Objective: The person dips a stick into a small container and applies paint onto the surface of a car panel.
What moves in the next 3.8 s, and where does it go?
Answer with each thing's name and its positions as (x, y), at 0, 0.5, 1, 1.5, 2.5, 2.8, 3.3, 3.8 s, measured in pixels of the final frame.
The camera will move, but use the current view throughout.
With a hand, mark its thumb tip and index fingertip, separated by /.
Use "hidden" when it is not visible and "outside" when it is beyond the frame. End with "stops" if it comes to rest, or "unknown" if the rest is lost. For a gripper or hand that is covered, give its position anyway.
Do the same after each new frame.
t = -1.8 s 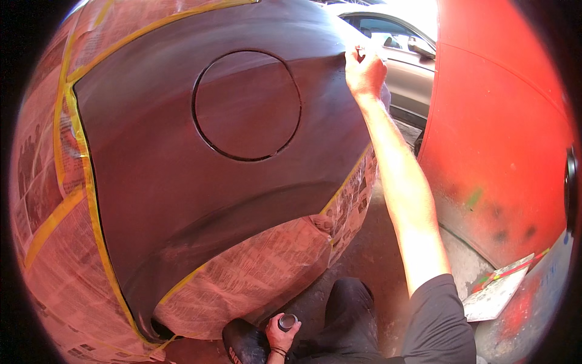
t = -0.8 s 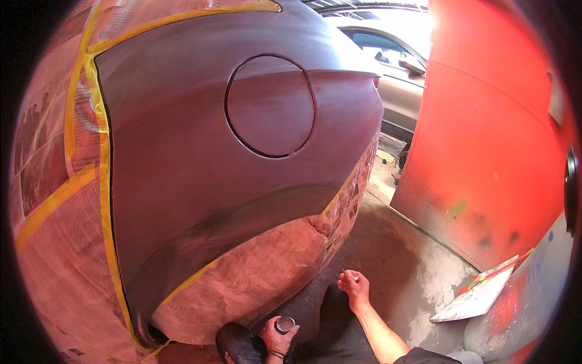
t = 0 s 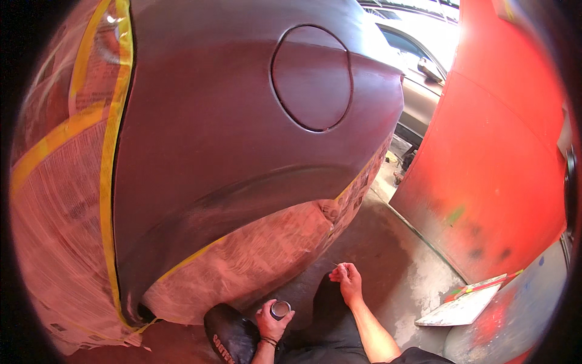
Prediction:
small round paint container: (280, 310) (287, 309) (291, 309) (291, 309) (284, 306) (283, 308) (293, 293) (293, 293)
thin paint stick: (337, 266) (342, 265) (347, 266) (347, 266) (321, 263) (325, 262) (314, 275) (302, 290)
left hand: (293, 313)/(274, 302) (299, 312)/(279, 298) (302, 313)/(282, 297) (303, 314)/(282, 299) (297, 310)/(277, 297) (295, 311)/(277, 297) (304, 298)/(283, 278) (305, 298)/(284, 278)
right hand: (340, 265)/(336, 267) (345, 265)/(342, 267) (351, 266)/(348, 267) (351, 266)/(348, 268) (326, 264)/(323, 265) (329, 262)/(328, 262) (321, 276)/(323, 270) (308, 291)/(310, 286)

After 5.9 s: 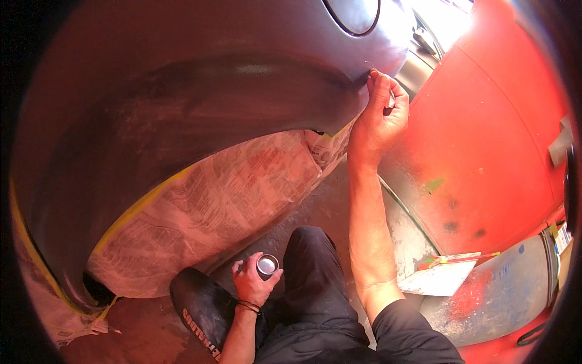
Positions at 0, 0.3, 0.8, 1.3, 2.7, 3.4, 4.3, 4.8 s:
small round paint container: hidden (268, 266) (267, 265) (268, 265) (266, 262) (273, 260) (256, 268) (263, 268)
thin paint stick: (371, 66) (371, 67) (369, 67) (379, 69) (353, 216) hidden (392, 76) (399, 71)
right hand: (383, 76)/(377, 76) (384, 77)/(377, 77) (381, 76)/(375, 78) (390, 83)/(385, 81) (356, 219)/(351, 218) (356, 214)/(353, 212) (402, 83)/(397, 82) (403, 77)/(397, 76)

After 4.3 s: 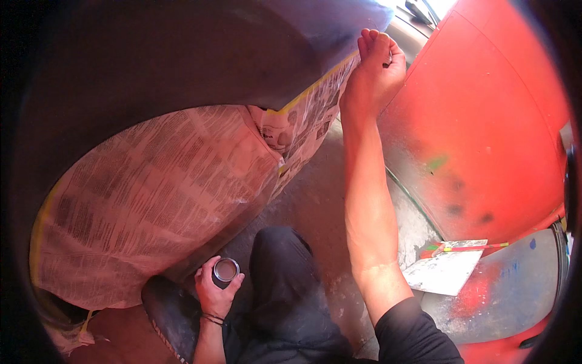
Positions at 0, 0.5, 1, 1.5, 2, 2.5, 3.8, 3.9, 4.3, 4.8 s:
thin paint stick: (368, 27) (377, 21) (375, 22) (372, 22) (377, 26) (375, 23) (369, 24) (369, 24) (368, 24) (331, 136)
right hand: (383, 34)/(377, 36) (383, 28)/(377, 29) (380, 28)/(378, 31) (375, 29)/(373, 32) (382, 32)/(375, 32) (377, 30)/(372, 31) (374, 32)/(368, 32) (375, 32)/(368, 33) (373, 31)/(371, 35) (316, 190)/(310, 189)

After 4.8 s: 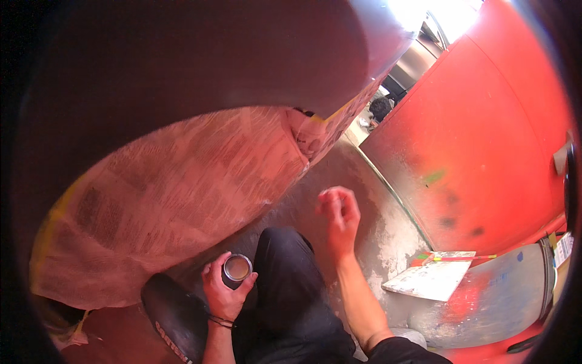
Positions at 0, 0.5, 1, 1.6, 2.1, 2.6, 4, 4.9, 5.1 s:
small round paint container: (236, 270) (238, 272) (233, 270) (229, 268) (226, 266) (232, 270) (250, 260) (227, 287) (228, 285)
thin paint stick: (356, 142) (308, 230) (294, 225) (283, 220) (277, 221) (273, 226) (277, 246) (393, 105) (409, 83)
left hand: (253, 276)/(227, 256) (256, 278)/(230, 257) (252, 274)/(226, 254) (246, 271)/(220, 256) (242, 270)/(217, 254) (249, 275)/(223, 255) (266, 265)/(239, 245) (244, 293)/(217, 275) (245, 289)/(219, 273)
right hand: (333, 193)/(326, 192) (317, 231)/(310, 229) (299, 226)/(292, 235) (288, 226)/(280, 225) (281, 225)/(273, 223) (276, 234)/(270, 229) (286, 256)/(290, 252) (373, 162)/(365, 159) (421, 94)/(409, 89)

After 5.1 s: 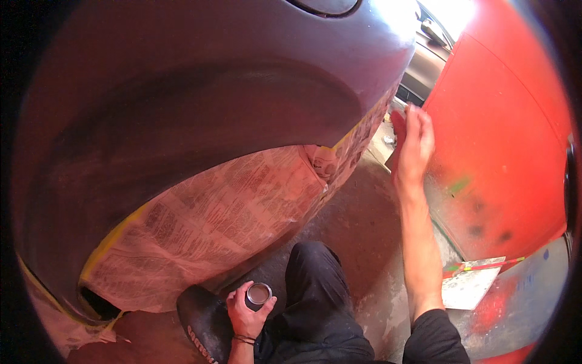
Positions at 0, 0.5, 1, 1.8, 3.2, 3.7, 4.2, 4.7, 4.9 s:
thin paint stick: (403, 102) (405, 46) (403, 47) (402, 47) (416, 55) (405, 48) (400, 44) stops
right hand: (414, 110)/(405, 107) (405, 51)/(404, 52) (403, 51)/(401, 52) (400, 52)/(400, 53) (418, 61)/(414, 62) (408, 53)/(406, 56) (401, 49)/(401, 52) stops

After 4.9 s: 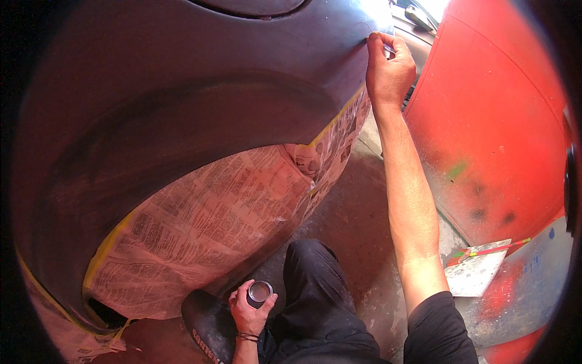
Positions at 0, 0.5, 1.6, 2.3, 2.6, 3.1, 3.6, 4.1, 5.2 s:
small round paint container: (259, 293) (260, 293) (258, 294) (259, 294) (258, 294) (257, 295) (257, 294) (253, 293) (240, 296)
thin paint stick: (372, 29) (368, 31) (371, 59) (368, 56) (365, 55) (367, 57) (364, 56) (380, 70) (270, 261)
left hand: (274, 295)/(251, 283) (275, 297)/(252, 282) (273, 297)/(251, 283) (274, 298)/(251, 284) (273, 297)/(251, 284) (272, 297)/(250, 284) (272, 297)/(249, 283) (266, 295)/(244, 282) (256, 301)/(229, 287)
right hand: (374, 34)/(376, 39) (371, 38)/(372, 39) (373, 69)/(373, 68) (371, 65)/(372, 65) (368, 67)/(370, 66) (370, 66)/(371, 67) (366, 67)/(368, 65) (378, 83)/(375, 81) (276, 267)/(279, 251)

